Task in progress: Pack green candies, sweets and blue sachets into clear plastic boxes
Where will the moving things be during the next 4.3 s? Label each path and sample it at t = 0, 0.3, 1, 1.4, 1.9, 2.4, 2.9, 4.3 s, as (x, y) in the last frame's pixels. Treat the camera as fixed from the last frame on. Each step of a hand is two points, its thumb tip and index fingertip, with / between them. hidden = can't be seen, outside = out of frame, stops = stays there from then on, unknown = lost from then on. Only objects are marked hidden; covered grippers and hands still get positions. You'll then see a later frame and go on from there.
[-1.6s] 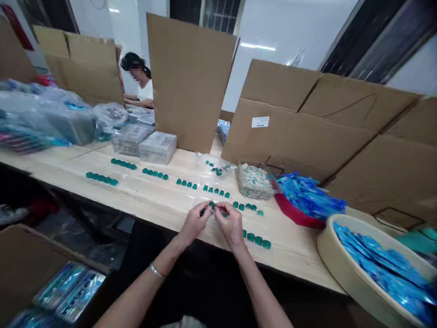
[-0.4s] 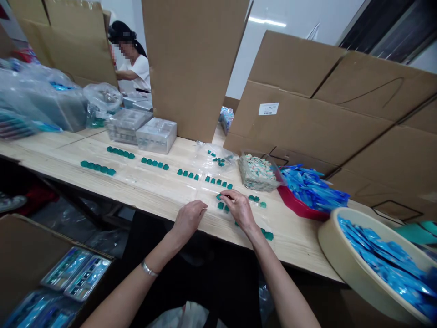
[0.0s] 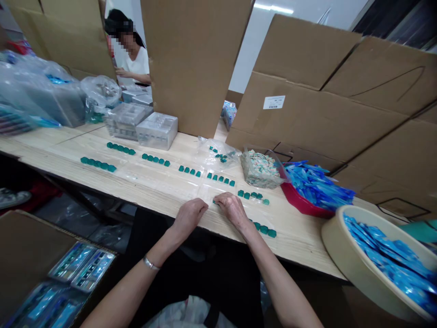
handful of green candies: (199, 203) (196, 203) (197, 199) (197, 201) (195, 204) (190, 213) hidden (187, 200)
left hand: (207, 207)/(209, 210) (197, 185)/(206, 189) (211, 195)/(211, 194) (212, 198)/(211, 195) (210, 200)/(209, 198) (204, 199)/(202, 200) (203, 198)/(205, 197) (188, 187)/(191, 187)
right hand: (217, 201)/(212, 204) (209, 201)/(206, 197) (217, 193)/(216, 190) (218, 194)/(218, 189) (216, 201)/(216, 196) (214, 200)/(215, 195) (214, 196)/(211, 195) (192, 206)/(187, 205)

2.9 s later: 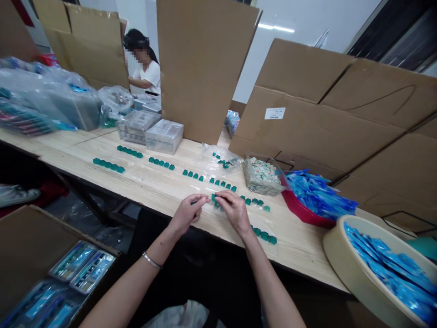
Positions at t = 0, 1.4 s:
left hand: (207, 199)/(208, 199) (192, 189)/(195, 188)
right hand: (217, 198)/(213, 196) (196, 206)/(191, 205)

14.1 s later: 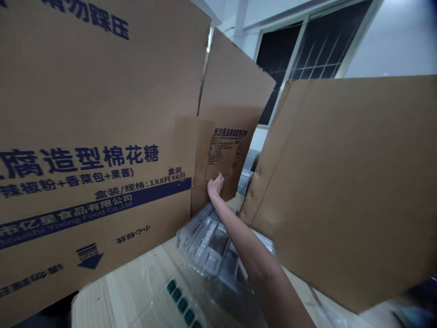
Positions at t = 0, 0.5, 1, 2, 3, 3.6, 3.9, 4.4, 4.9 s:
large cardboard sheet with blue print: (109, 146) (84, 144) (40, 145) stops
right hand: (214, 181)/(219, 173) (193, 202)/(192, 188) unknown

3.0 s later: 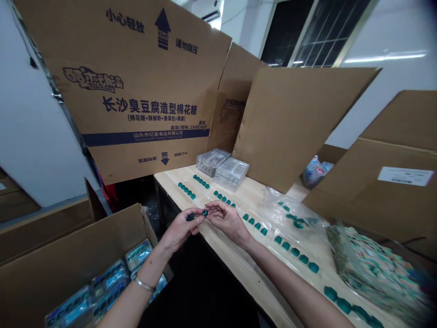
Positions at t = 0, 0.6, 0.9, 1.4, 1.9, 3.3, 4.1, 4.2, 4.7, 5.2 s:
green candy: (205, 212) (213, 236) (217, 237) (218, 238) (218, 236) (267, 260) hidden hidden hidden hidden
green candy: hidden hidden hidden hidden hidden hidden (240, 240) (242, 238) (243, 239) (250, 243)
handful of green candies: (190, 217) hidden hidden hidden hidden (217, 258) (227, 253) (225, 257) (227, 241) (235, 240)
left hand: (204, 217)/(204, 213) (209, 237)/(208, 236) (213, 236)/(213, 236) (212, 236)/(209, 236) (215, 235)/(212, 235) (221, 241)/(228, 244) (232, 235)/(235, 234) (234, 237)/(236, 234) (242, 240)/(238, 242) (249, 240)/(243, 244)
right hand: (207, 217)/(206, 208) (211, 241)/(209, 232) (220, 241)/(217, 233) (220, 238)/(218, 232) (217, 241)/(214, 234) (269, 262)/(268, 270) (242, 245)/(240, 242) (245, 244)/(244, 239) (248, 246)/(247, 236) (253, 248)/(248, 243)

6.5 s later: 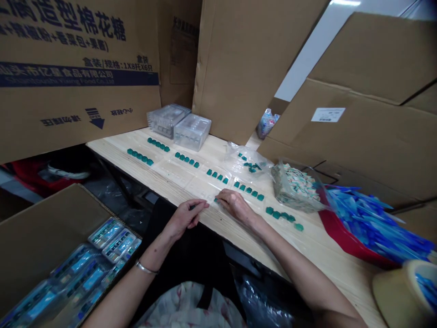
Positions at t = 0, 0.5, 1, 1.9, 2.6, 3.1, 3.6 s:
green candy: hidden hidden hidden (197, 191) (208, 186) (209, 197) hidden
handful of green candies: (191, 207) hidden hidden (185, 201) hidden hidden (181, 199)
left hand: (205, 203)/(208, 203) (202, 200)/(206, 200) (231, 143)/(229, 137) (196, 192)/(198, 187) (199, 198)/(201, 195) (201, 205)/(203, 206) (180, 184)/(191, 183)
right hand: (217, 201)/(214, 203) (218, 207)/(214, 209) (195, 165)/(196, 172) (203, 192)/(197, 192) (209, 189)/(206, 186) (209, 196)/(208, 202) (191, 201)/(187, 199)

